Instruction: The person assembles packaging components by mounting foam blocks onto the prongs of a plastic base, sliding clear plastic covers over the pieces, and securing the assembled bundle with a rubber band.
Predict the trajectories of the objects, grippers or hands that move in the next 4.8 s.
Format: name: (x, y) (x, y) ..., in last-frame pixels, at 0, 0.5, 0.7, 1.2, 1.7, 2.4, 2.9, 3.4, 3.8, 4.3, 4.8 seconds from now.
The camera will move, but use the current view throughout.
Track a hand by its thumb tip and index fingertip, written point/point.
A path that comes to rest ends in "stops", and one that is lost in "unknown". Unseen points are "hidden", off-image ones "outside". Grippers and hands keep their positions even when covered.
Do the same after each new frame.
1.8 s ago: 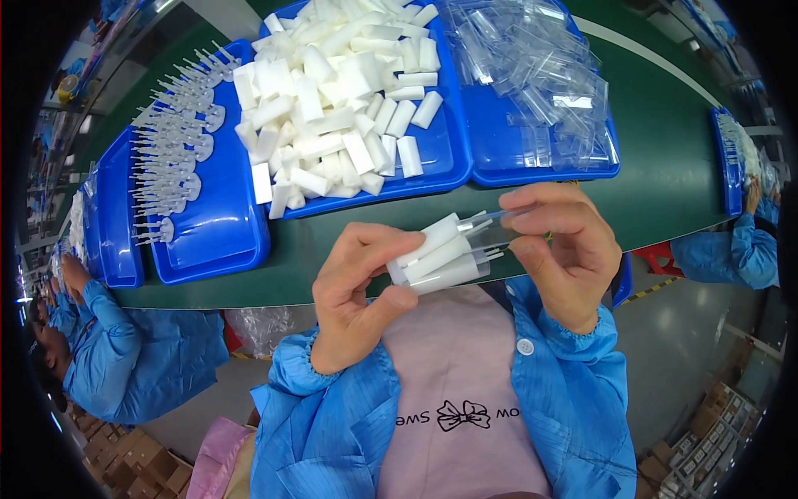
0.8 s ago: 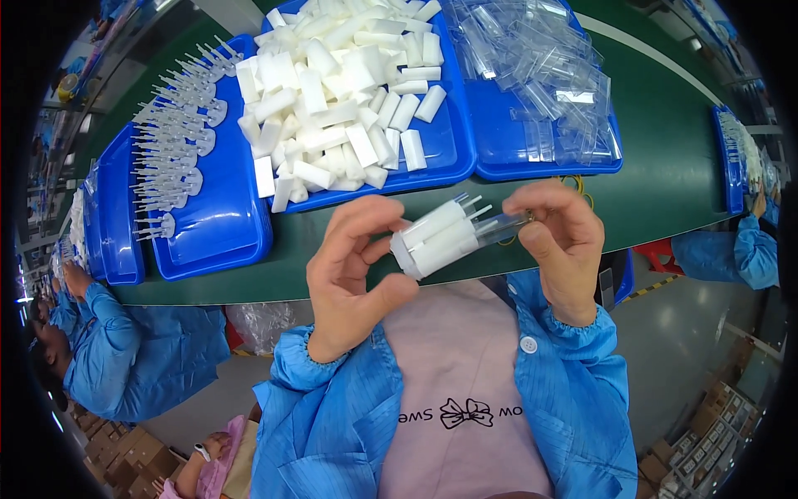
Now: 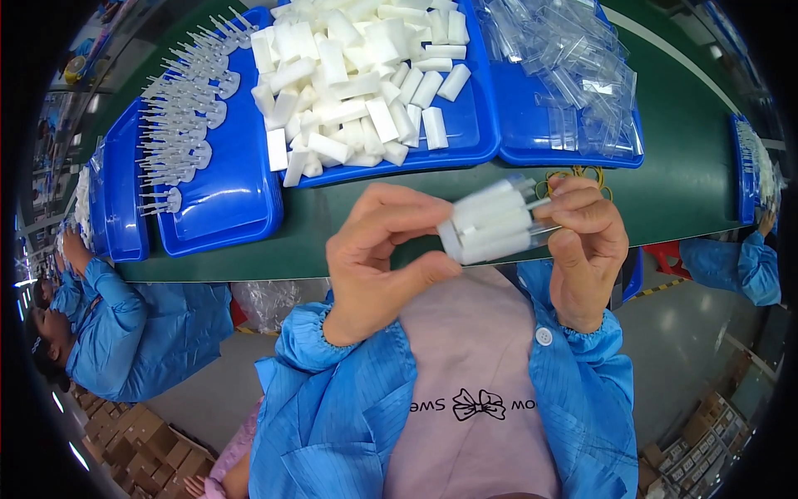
pronged plastic base with white foam blocks: (490, 223) (489, 222) (494, 215) (470, 198) (437, 190) (469, 194) (469, 197) (459, 199) (458, 194) (499, 227) (504, 220)
clear plastic cover: hidden hidden hidden hidden hidden (550, 140) (513, 162) (528, 180) (515, 173) (515, 178) (502, 170)
left hand: (456, 270)/(442, 210) (469, 271)/(451, 214) (468, 274)/(449, 217) (447, 249)/(426, 197) (406, 227)/(371, 153) (442, 243)/(436, 182) (443, 242)/(457, 193) (434, 238)/(436, 182) (431, 237)/(438, 179) (490, 214)/(513, 207) (441, 161)/(524, 191)
right hand: (548, 239)/(554, 218) (530, 236)/(538, 216) (541, 229)/(544, 207) (535, 214)/(534, 175) (536, 98)/(537, 85) (561, 109)/(570, 102) (516, 126)/(523, 117) (548, 174)/(542, 159) (525, 174)/(522, 156) (529, 170)/(522, 129) (495, 256)/(513, 128)

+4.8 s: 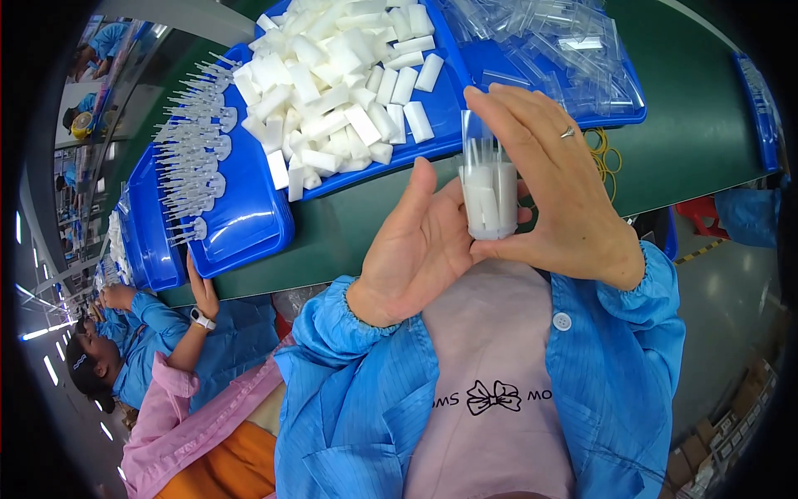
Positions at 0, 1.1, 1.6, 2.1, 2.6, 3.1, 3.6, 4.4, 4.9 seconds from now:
pronged plastic base with white foam blocks: (490, 200) (504, 190) (488, 190) (485, 203) (482, 203) (451, 217) (496, 221) (439, 250) (428, 263)
clear plastic cover: (479, 150) (498, 166) (487, 183) hidden hidden hidden hidden hidden hidden
yellow rubber band: hidden hidden hidden hidden hidden (519, 193) (514, 212) (498, 264) (476, 274)
left hand: (416, 152)/(511, 166) (459, 126)/(528, 146) (461, 144)/(518, 151) (503, 166)/(520, 175) (507, 187)/(521, 173) (488, 240)/(474, 173) (508, 234)/(497, 198) (399, 192)/(462, 211) (365, 173)/(490, 202)
right hand: (493, 238)/(471, 105) (513, 226)/(481, 129) (498, 232)/(479, 145) (495, 249)/(481, 154) (500, 236)/(482, 161) (528, 185)/(531, 181) (486, 208)/(492, 199) (593, 317)/(561, 315) (578, 329)/(561, 336)

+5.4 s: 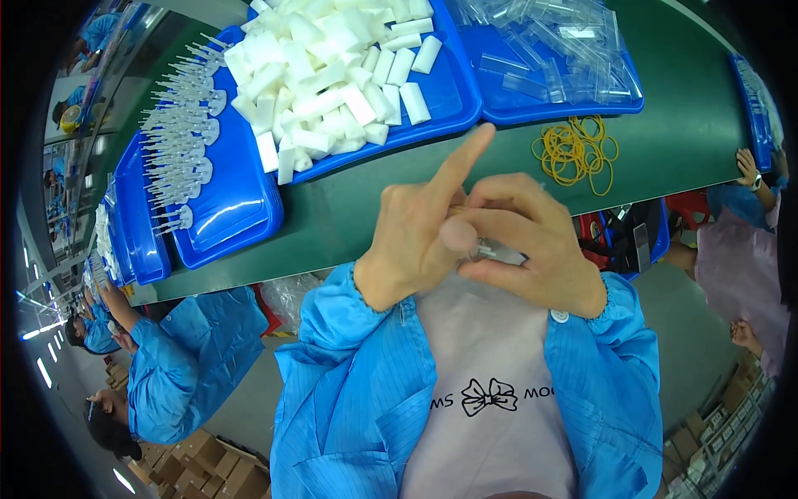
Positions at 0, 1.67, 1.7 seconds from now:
pronged plastic base with white foam blocks: (496, 247) (468, 194) (470, 197)
left hand: (477, 228)/(481, 129) (452, 177)/(433, 117) (454, 178)/(436, 120)
right hand: (474, 254)/(457, 216) (477, 232)/(480, 142) (475, 234)/(476, 147)

